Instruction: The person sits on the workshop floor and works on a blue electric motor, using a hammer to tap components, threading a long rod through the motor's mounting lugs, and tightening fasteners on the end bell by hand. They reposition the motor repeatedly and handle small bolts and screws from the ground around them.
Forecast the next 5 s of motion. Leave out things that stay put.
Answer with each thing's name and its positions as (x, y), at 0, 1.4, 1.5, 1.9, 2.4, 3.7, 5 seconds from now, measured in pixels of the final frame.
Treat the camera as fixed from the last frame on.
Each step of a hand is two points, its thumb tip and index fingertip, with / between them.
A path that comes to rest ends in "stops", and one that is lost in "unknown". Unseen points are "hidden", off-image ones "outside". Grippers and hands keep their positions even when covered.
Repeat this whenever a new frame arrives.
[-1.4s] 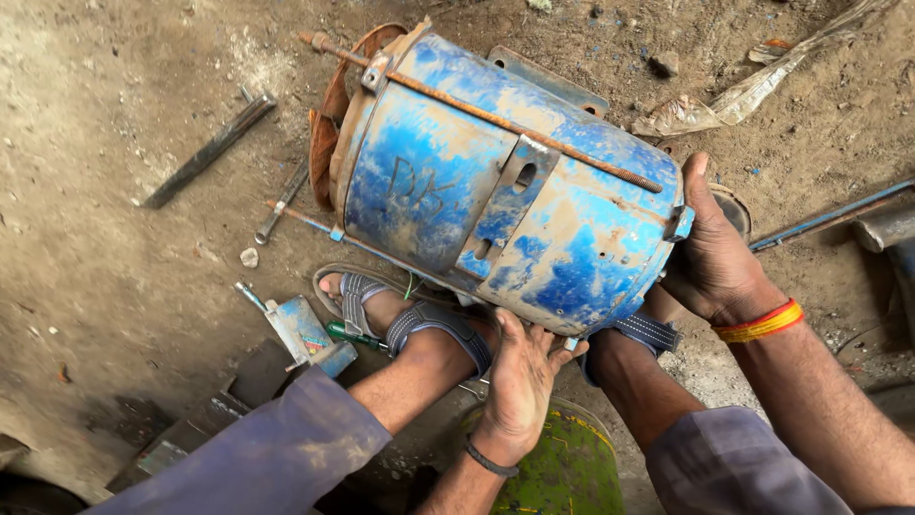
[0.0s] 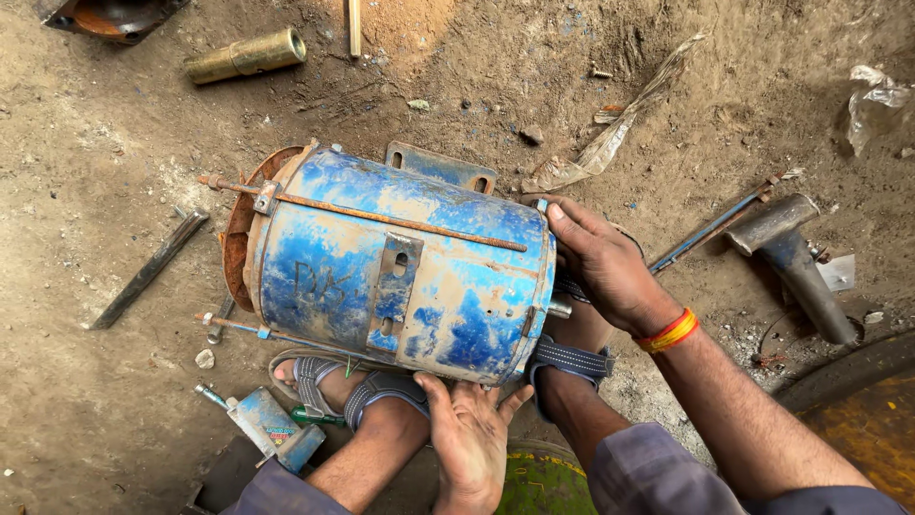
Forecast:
long rusty threaded rod: (365, 215) (365, 215) (365, 215) (365, 215) (365, 215) (365, 215) (380, 229)
left hand: (415, 382)/(480, 344) (494, 395)/(502, 374) (499, 391)/(503, 375) (490, 389)/(497, 362) (497, 397)/(524, 405) (491, 392)/(506, 391) (196, 170)/(199, 166)
right hand: (556, 209)/(521, 206) (548, 284)/(536, 216) (545, 290)/(537, 219) (543, 305)/(532, 240) (547, 291)/(532, 230) (527, 337)/(531, 245) (528, 338)/(533, 257)

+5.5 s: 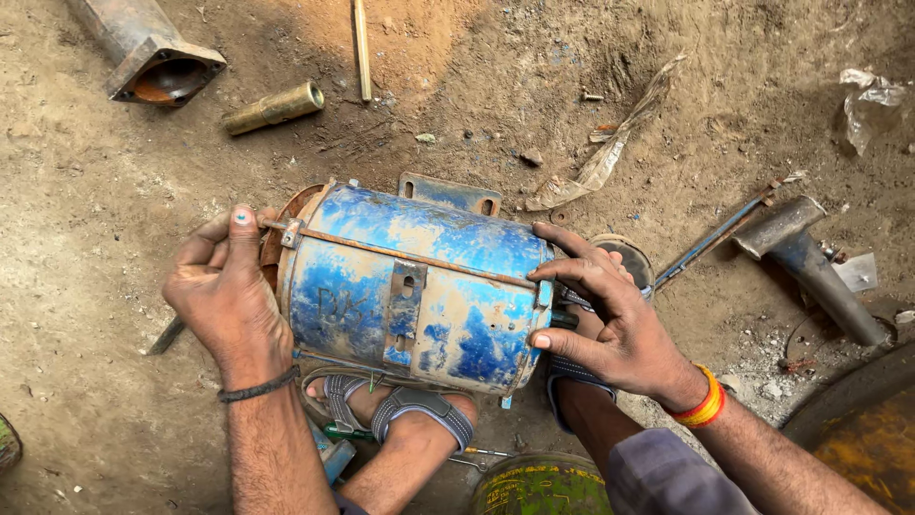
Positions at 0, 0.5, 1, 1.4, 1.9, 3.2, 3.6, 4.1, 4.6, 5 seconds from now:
steel hammer with pipe handle: (806, 266) (806, 266) (806, 266) (806, 266) (806, 266) (800, 252) (797, 244) (645, 253) (215, 337) (173, 311)
left hand: (246, 211)/(239, 211) (258, 228)/(248, 214) (247, 217)/(258, 218) (250, 224)/(253, 216) (285, 229)/(253, 214) (493, 376)/(303, 320) (539, 376)/(378, 343) (602, 467)/(460, 327) (168, 291)/(234, 284) (149, 258)/(217, 270)
right hand: (534, 346)/(536, 276) (535, 348)/(535, 278) (535, 349)/(533, 279) (533, 349)/(525, 273) (538, 342)/(536, 258) (773, 266)/(831, 253) (778, 273)/(834, 252) (603, 344)/(613, 283) (522, 414)/(518, 289) (520, 434)/(518, 321)

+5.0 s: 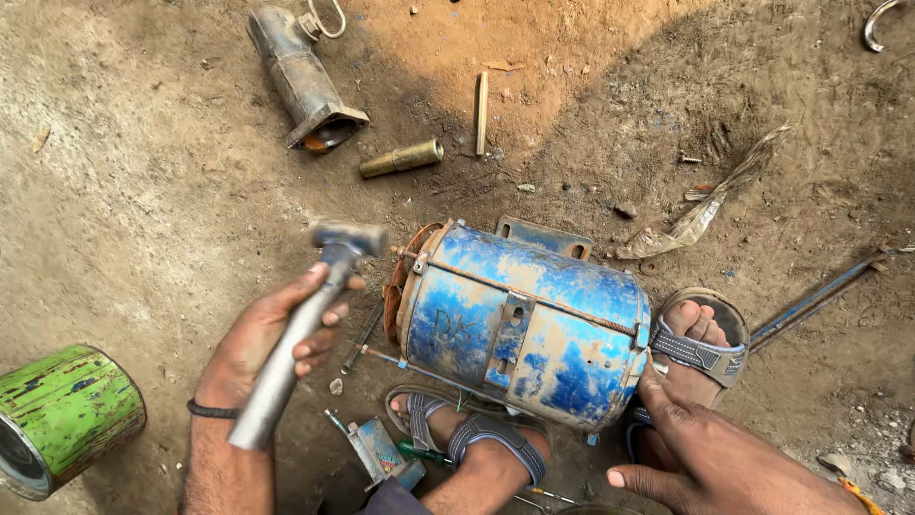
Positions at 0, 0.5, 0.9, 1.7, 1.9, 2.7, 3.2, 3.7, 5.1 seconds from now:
steel hammer with pipe handle: (307, 318) (300, 310) (301, 310) (320, 326) (318, 325) (524, 89) stops
left hand: (308, 272)/(351, 287) (312, 268)/(352, 287) (317, 269)/(354, 287) (333, 284)/(371, 302) (342, 288)/(373, 303) (659, 431)/(526, 310) (625, 415)/(545, 340) stops
right hand: (610, 478)/(610, 364) (610, 481)/(623, 351) (611, 489)/(638, 362) (603, 488)/(634, 355) (609, 490)/(635, 365) (653, 472)/(648, 359) (687, 385)/(719, 281) (863, 263)/(848, 237) (602, 209)/(597, 193)

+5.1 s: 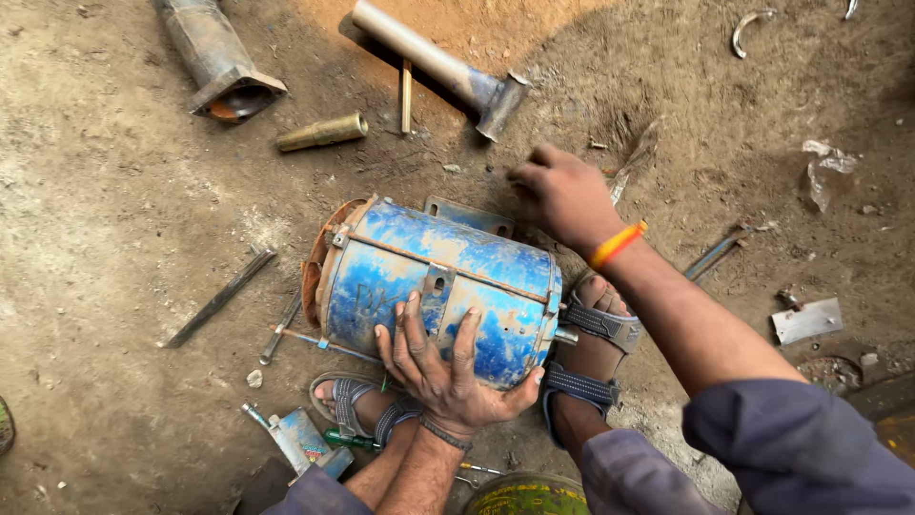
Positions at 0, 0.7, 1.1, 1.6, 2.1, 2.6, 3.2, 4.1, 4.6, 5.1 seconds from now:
blue electric motor: (436, 292) (434, 288) (434, 289) (427, 310) (432, 305) (441, 307) (443, 314) stops
left hand: (535, 367)/(468, 306) (535, 370)/(470, 309) (537, 371)/(470, 308) (535, 374)/(466, 318) (538, 370)/(476, 316) (542, 372)/(478, 319) (533, 470)/(509, 475) (409, 375)/(413, 375) (423, 390)/(414, 388) (588, 421)/(573, 406)
right hand: (520, 189)/(515, 174) (576, 338)/(559, 318) (572, 346)/(557, 332) (778, 316)/(805, 293) (600, 393)/(601, 373) (579, 359)/(580, 345) (586, 336)/(594, 328) (571, 348)/(576, 341) (558, 359)/(561, 356) (572, 382)/(549, 390)

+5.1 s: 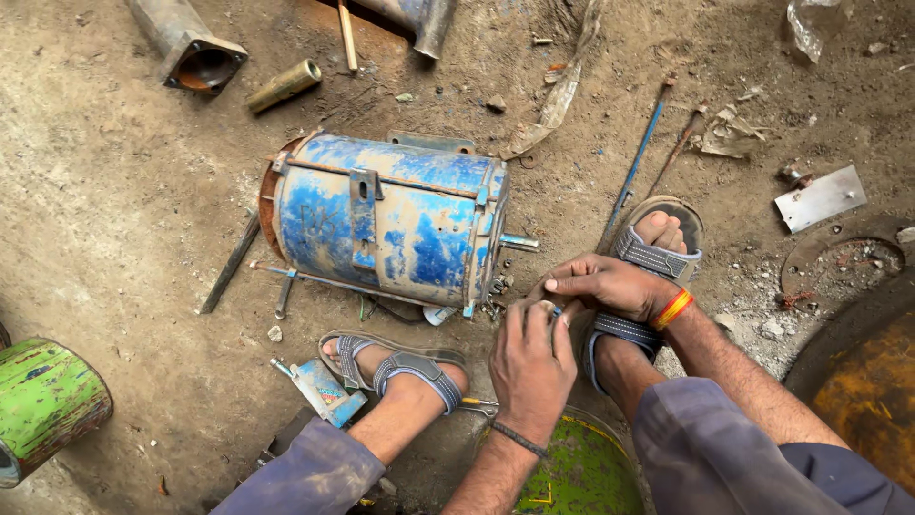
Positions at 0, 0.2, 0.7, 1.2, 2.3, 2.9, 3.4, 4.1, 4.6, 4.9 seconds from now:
small blue nut: (555, 310) (540, 302) (543, 316) (574, 221) (501, 198) stops
left hand: (561, 320)/(546, 307) (546, 309)/(528, 297) (511, 294)/(550, 275) (484, 274)/(441, 265) (483, 235)/(438, 176) stops
right hand: (548, 287)/(531, 302) (557, 297)/(539, 305) (555, 326)/(542, 320) (584, 234)/(571, 223) (502, 212)/(503, 190) (504, 200)/(511, 194) (503, 210)/(509, 190) (509, 208)/(506, 184) stops

